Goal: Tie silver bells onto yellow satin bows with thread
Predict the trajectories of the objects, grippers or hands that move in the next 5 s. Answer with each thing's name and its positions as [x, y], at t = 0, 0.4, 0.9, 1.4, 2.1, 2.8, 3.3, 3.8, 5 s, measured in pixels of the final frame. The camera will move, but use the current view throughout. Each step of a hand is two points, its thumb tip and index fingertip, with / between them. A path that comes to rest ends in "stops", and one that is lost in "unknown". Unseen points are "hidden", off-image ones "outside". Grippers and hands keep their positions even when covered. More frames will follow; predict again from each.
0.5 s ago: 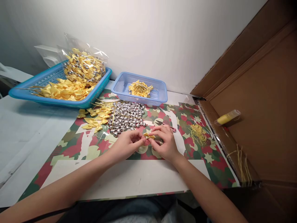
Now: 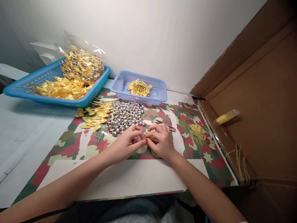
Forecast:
left hand: [148, 140]/[144, 145] [145, 137]/[143, 143] [144, 137]/[142, 140] [143, 135]/[142, 141] [146, 142]/[143, 145] [146, 137]/[144, 142] [147, 137]/[144, 141] [145, 139]/[142, 144] [144, 139]/[140, 144]
right hand: [147, 138]/[145, 140] [150, 136]/[147, 138] [150, 137]/[146, 135] [150, 135]/[147, 138] [153, 134]/[148, 136] [151, 136]/[147, 136] [151, 136]/[147, 137] stops

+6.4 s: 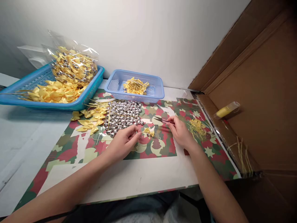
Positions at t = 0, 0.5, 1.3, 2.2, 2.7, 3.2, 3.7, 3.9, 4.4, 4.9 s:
yellow satin bow with silver bell: [149, 132] [147, 132] [148, 132] [148, 136] [153, 149] [153, 146] [147, 133] [148, 135] [146, 139] [145, 136]
pink thread snips: [165, 121] [158, 131] [160, 129] [168, 125] stops
left hand: [142, 133]/[139, 139] [142, 133]/[140, 138] [140, 133]/[139, 137] [137, 131]/[137, 131] [154, 143]/[150, 143] [154, 144]/[148, 144] [145, 136]/[141, 138] [145, 137]/[145, 137] [144, 137]/[144, 132] [148, 138]/[145, 133]
right hand: [168, 122]/[167, 122] [155, 135]/[160, 133] [158, 129]/[162, 130] [155, 133]/[151, 137] [151, 139]/[147, 140] [144, 142]/[143, 137] [150, 139]/[152, 142] [153, 138]/[152, 143] [153, 141]/[154, 147] [154, 140]/[156, 144]

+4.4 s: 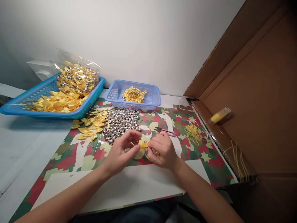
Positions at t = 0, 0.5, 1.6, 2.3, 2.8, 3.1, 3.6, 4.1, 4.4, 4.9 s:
left hand: [141, 144]/[141, 139] [145, 145]/[142, 139] [144, 145]/[141, 154] [143, 145]/[142, 153] [142, 146]/[145, 146] [140, 146]/[141, 150] [141, 148]/[145, 150] [143, 148]/[143, 149] [142, 148]/[142, 153] [140, 145]/[140, 149]

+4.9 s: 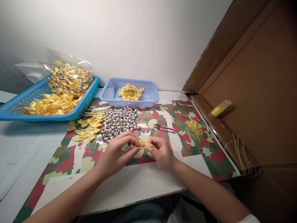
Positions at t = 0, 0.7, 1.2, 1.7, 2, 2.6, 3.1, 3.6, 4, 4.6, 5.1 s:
yellow satin bow with silver bell: [143, 144] [142, 145] [140, 145] [141, 141] [139, 142] [140, 146] [142, 144] [141, 138] [139, 137] [140, 138] [143, 139]
left hand: [138, 144]/[139, 148] [140, 146]/[138, 153] [137, 147]/[138, 146] [141, 142]/[137, 141] [139, 143]/[137, 136] [137, 143]/[139, 138] [139, 142]/[133, 146] [135, 136]/[134, 138] [138, 138]/[137, 139] [140, 140]/[137, 136] [141, 142]/[140, 144]
right hand: [146, 145]/[151, 151] [144, 148]/[150, 156] [145, 149]/[149, 155] [149, 144]/[149, 147] [142, 146]/[141, 142] [145, 142]/[140, 141] [146, 138]/[140, 137] [142, 140]/[139, 144] [141, 140]/[140, 144] [142, 141]/[143, 148] [139, 145]/[141, 147]

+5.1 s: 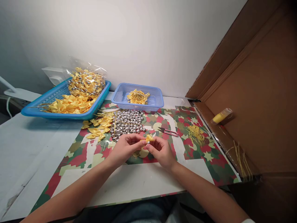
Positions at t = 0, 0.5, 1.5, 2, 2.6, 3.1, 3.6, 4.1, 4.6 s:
left hand: [148, 142]/[147, 144] [147, 142]/[148, 144] [144, 145]/[149, 146] [144, 143]/[145, 143] [142, 143]/[144, 144] [142, 143]/[144, 143] [144, 141]/[144, 142] [143, 142]/[144, 142] [142, 137]/[144, 138]
right hand: [147, 145]/[148, 147] [147, 144]/[147, 148] [146, 145]/[146, 150] [147, 145]/[145, 147] [145, 146]/[144, 148] [147, 146]/[145, 149] [144, 149]/[147, 145] [150, 141]/[145, 151] [154, 138]/[152, 140]

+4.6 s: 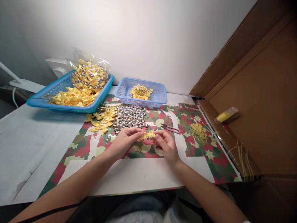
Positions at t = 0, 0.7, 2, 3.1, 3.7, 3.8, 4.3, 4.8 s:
yellow satin bow with silver bell: [149, 135] [150, 132] [149, 134] [147, 137] [149, 137] [149, 137] [150, 135] [151, 141]
left hand: [145, 133]/[146, 133] [149, 133]/[149, 133] [148, 133]/[148, 129] [150, 140]/[150, 135] [151, 141]/[149, 134] [151, 140]/[149, 134] [149, 137]/[148, 134] [147, 142]/[147, 141]
right hand: [157, 134]/[154, 136] [152, 133]/[152, 133] [149, 138]/[152, 139] [152, 136]/[149, 136] [153, 133]/[153, 136] [153, 134]/[153, 137] [152, 138]/[152, 133] [158, 137]/[152, 135]

